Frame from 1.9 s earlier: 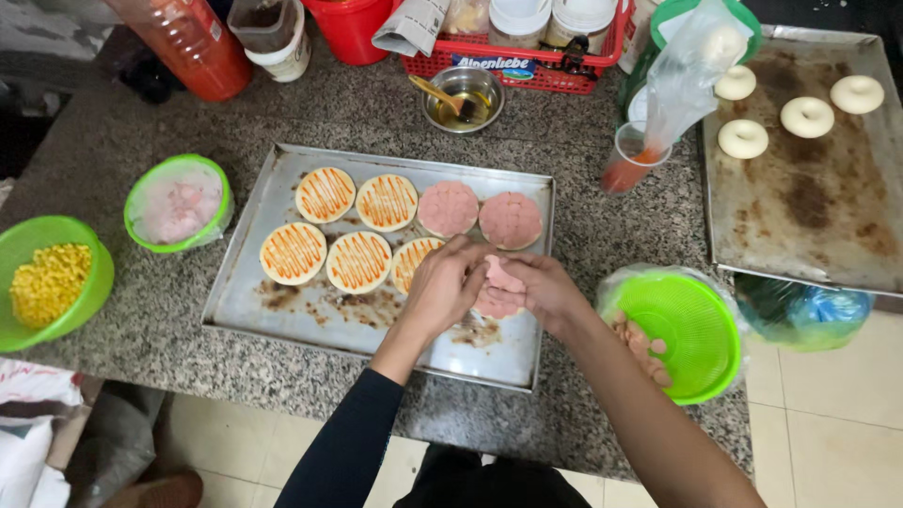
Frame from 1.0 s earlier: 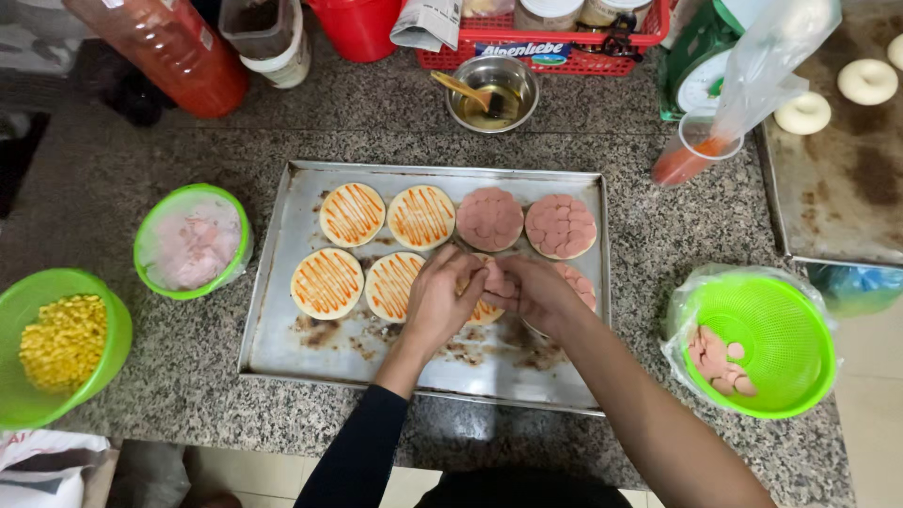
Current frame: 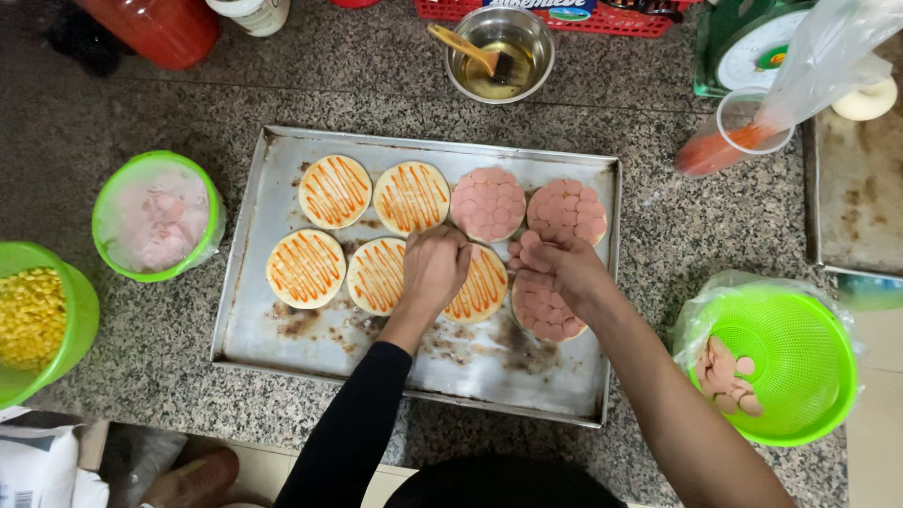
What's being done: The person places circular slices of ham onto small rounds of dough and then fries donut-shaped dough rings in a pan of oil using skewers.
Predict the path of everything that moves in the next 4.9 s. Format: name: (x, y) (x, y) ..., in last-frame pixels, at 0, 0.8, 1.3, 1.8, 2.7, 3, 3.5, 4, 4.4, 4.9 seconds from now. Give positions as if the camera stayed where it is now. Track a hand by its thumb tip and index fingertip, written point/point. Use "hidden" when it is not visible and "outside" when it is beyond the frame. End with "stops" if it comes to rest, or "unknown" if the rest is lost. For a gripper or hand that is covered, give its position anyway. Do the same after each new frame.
handful of pink ham slices: (526, 250) (505, 251) (518, 241) (528, 261) (523, 270) (508, 283) (520, 276) (520, 277) (516, 279) (504, 277)
round pink ham slice: hidden hidden (437, 249) (475, 269) (474, 279) stops
round pink ham slice: hidden hidden hidden hidden hidden hidden (460, 272) (474, 281) stops
left hand: (469, 249)/(464, 250) (487, 243)/(487, 232) (443, 236)/(430, 245) (482, 277)/(481, 268) (479, 271)/(466, 276) (501, 278)/(492, 269) (462, 274)/(456, 276) (474, 285)/(467, 291) (473, 284)/(464, 288) (498, 279)/(492, 271)
right hand: (532, 243)/(525, 237) (509, 237)/(495, 234) (520, 226)/(510, 223) (529, 250)/(520, 246) (530, 259)/(519, 253) (512, 275)/(506, 268) (524, 274)/(521, 255) (527, 270)/(523, 260) (527, 261)/(515, 270) (507, 277)/(503, 258)

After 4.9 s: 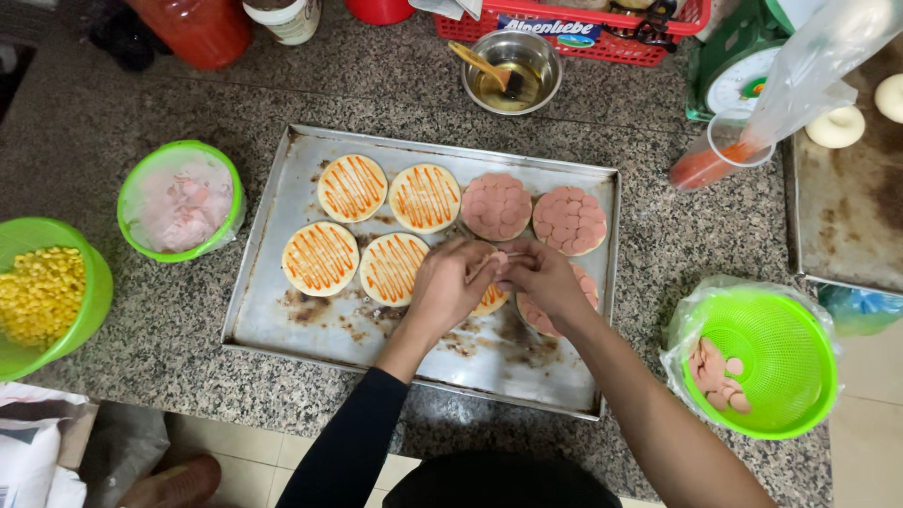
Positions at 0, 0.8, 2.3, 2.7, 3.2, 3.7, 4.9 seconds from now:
handful of pink ham slices: (501, 264) (514, 270) (501, 293) (524, 275) (518, 270) (492, 265) hidden
round pink ham slice: hidden (455, 259) hidden (478, 281) stops
round pink ham slice: hidden hidden hidden (464, 288) (469, 291) hidden (482, 300)
left hand: (496, 262)/(491, 255) (456, 259)/(450, 264) (485, 295)/(484, 282) (469, 289)/(466, 298) (471, 290)/(464, 293) (487, 264)/(484, 251) (460, 246)/(453, 250)
right hand: (503, 266)/(500, 249) (515, 269)/(510, 252) (502, 275)/(493, 269) (526, 265)/(527, 247) (518, 264)/(519, 249) (517, 246)/(503, 240) (532, 243)/(521, 244)

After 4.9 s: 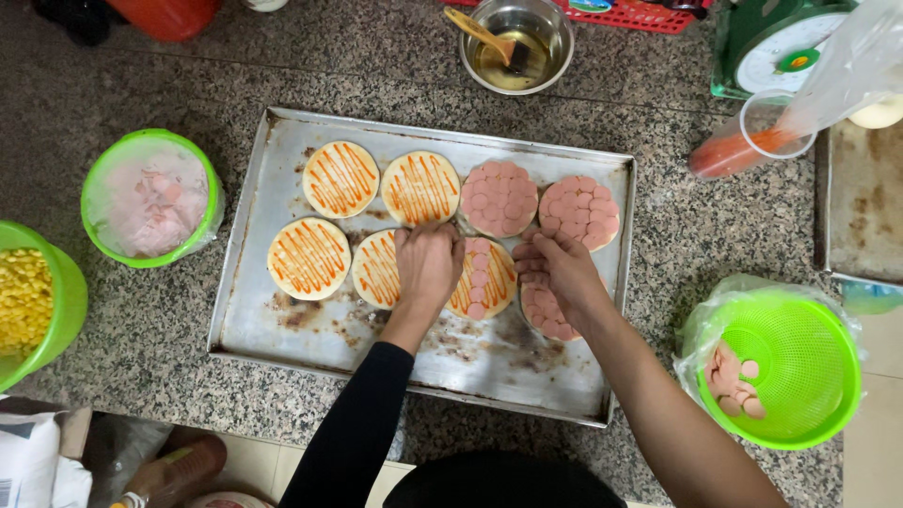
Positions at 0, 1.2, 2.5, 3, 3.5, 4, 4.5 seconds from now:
handful of pink ham slices: hidden (723, 347) (795, 335) (810, 325) (776, 328) (647, 280) (596, 276)
left hand: (462, 241)/(454, 245) (721, 369)/(685, 289) (766, 350)/(762, 344) (729, 335)/(717, 335) (746, 336)/(741, 331) (502, 284)/(496, 275) (451, 215)/(442, 220)
right hand: (538, 237)/(526, 238) (717, 370)/(732, 322) (796, 305)/(776, 305) (817, 313)/(797, 297) (783, 313)/(753, 308) (654, 269)/(635, 260) (598, 250)/(589, 252)

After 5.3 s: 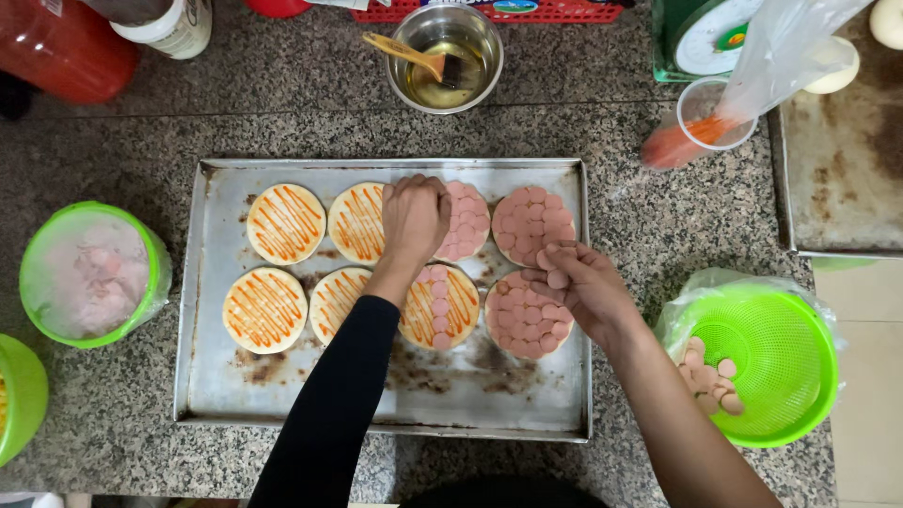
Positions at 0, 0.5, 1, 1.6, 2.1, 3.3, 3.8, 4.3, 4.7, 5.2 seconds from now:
handful of pink ham slices: (553, 268) (524, 269) (471, 327) (456, 339) (483, 310) (448, 329) (459, 321) (463, 323) (463, 324) (454, 339)
left hand: (447, 196)/(442, 197) (438, 239)/(436, 224) (443, 330)/(442, 315) (426, 343)/(425, 327) (392, 309)/(387, 315) (435, 331)/(438, 309) (387, 321)/(385, 327) (393, 319)/(384, 321) (399, 321)/(391, 323) (399, 321)/(394, 332)
right hand: (552, 248)/(541, 250) (525, 261)/(512, 254) (471, 296)/(462, 293) (451, 309)/(448, 305) (492, 284)/(473, 293) (456, 316)/(449, 307) (460, 320)/(454, 308) (460, 321)/(458, 309) (457, 320)/(455, 310) (446, 330)/(441, 319)

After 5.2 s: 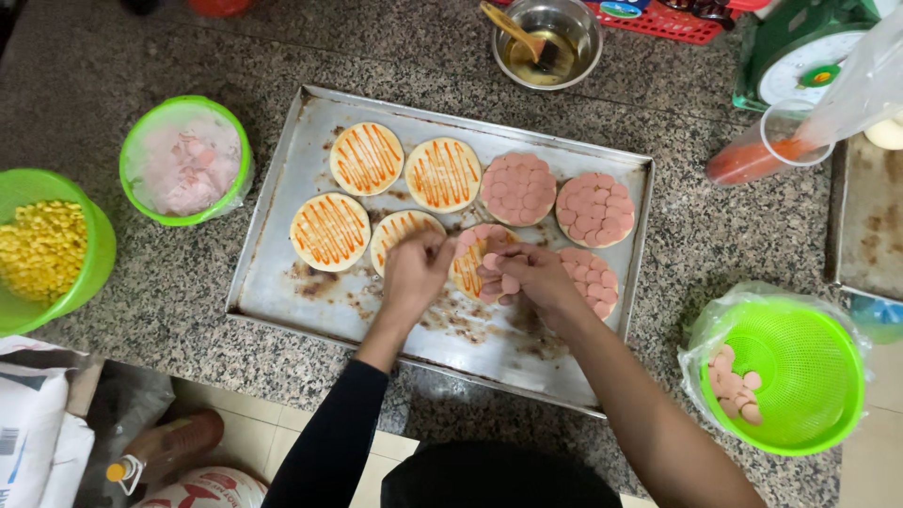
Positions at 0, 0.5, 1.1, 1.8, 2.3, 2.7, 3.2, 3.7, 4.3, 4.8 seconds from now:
handful of pink ham slices: (501, 271) (514, 277) (499, 260) (495, 266) (492, 265) (518, 255) (506, 261) (501, 262) (523, 256) (514, 257)
left hand: (454, 244)/(445, 255) (435, 247)/(428, 257) (452, 251)/(443, 252) (474, 262)/(478, 257) (477, 263)/(471, 262) (457, 265)/(458, 265) (460, 263)/(451, 257) (487, 263)/(492, 249) (465, 271)/(464, 271) (465, 266)/(455, 268)
right hand: (497, 259)/(490, 253) (508, 255)/(500, 265) (503, 259)/(493, 250) (498, 258)/(487, 251) (495, 255)/(488, 251) (520, 244)/(507, 245) (515, 246)/(504, 244) (505, 251)/(496, 243) (526, 245)/(516, 241) (515, 251)/(511, 246)

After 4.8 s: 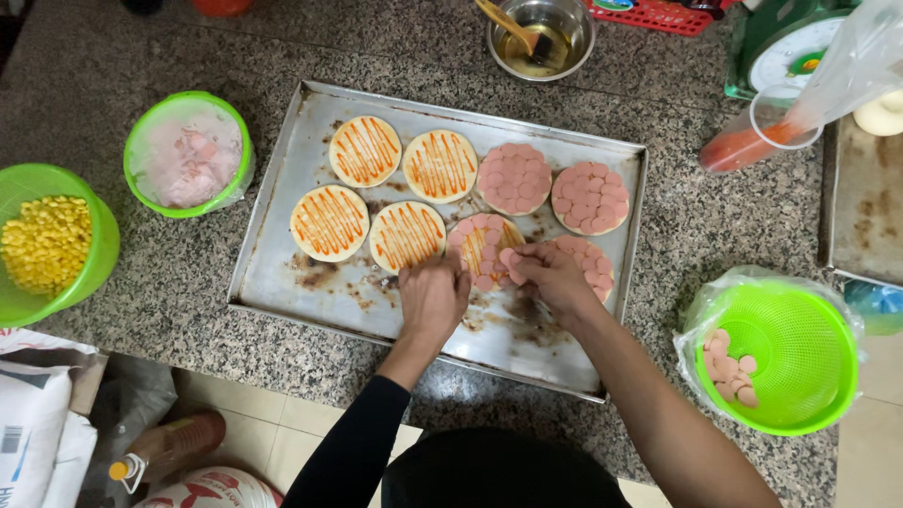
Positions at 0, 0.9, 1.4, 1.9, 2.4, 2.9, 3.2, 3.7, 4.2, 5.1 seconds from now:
handful of pink ham slices: (514, 264) (523, 257) (529, 257) (521, 257) (527, 261) (525, 259) (523, 256) (515, 255) (524, 248) (521, 257)
left hand: (465, 273)/(455, 275) (477, 234)/(469, 242) (478, 242)/(470, 237) (489, 236)/(487, 233) (466, 237)/(456, 246) (475, 250)/(466, 244) (479, 247)/(467, 239) (505, 257)/(509, 239) (498, 256)/(498, 254) (477, 266)/(469, 260)
right hand: (514, 257)/(510, 253) (523, 247)/(516, 246) (535, 246)/(528, 239) (527, 249)/(518, 248) (529, 256)/(522, 243) (527, 253)/(521, 244) (527, 248)/(518, 247) (524, 242)/(514, 247) (530, 239)/(520, 238) (528, 253)/(521, 251)

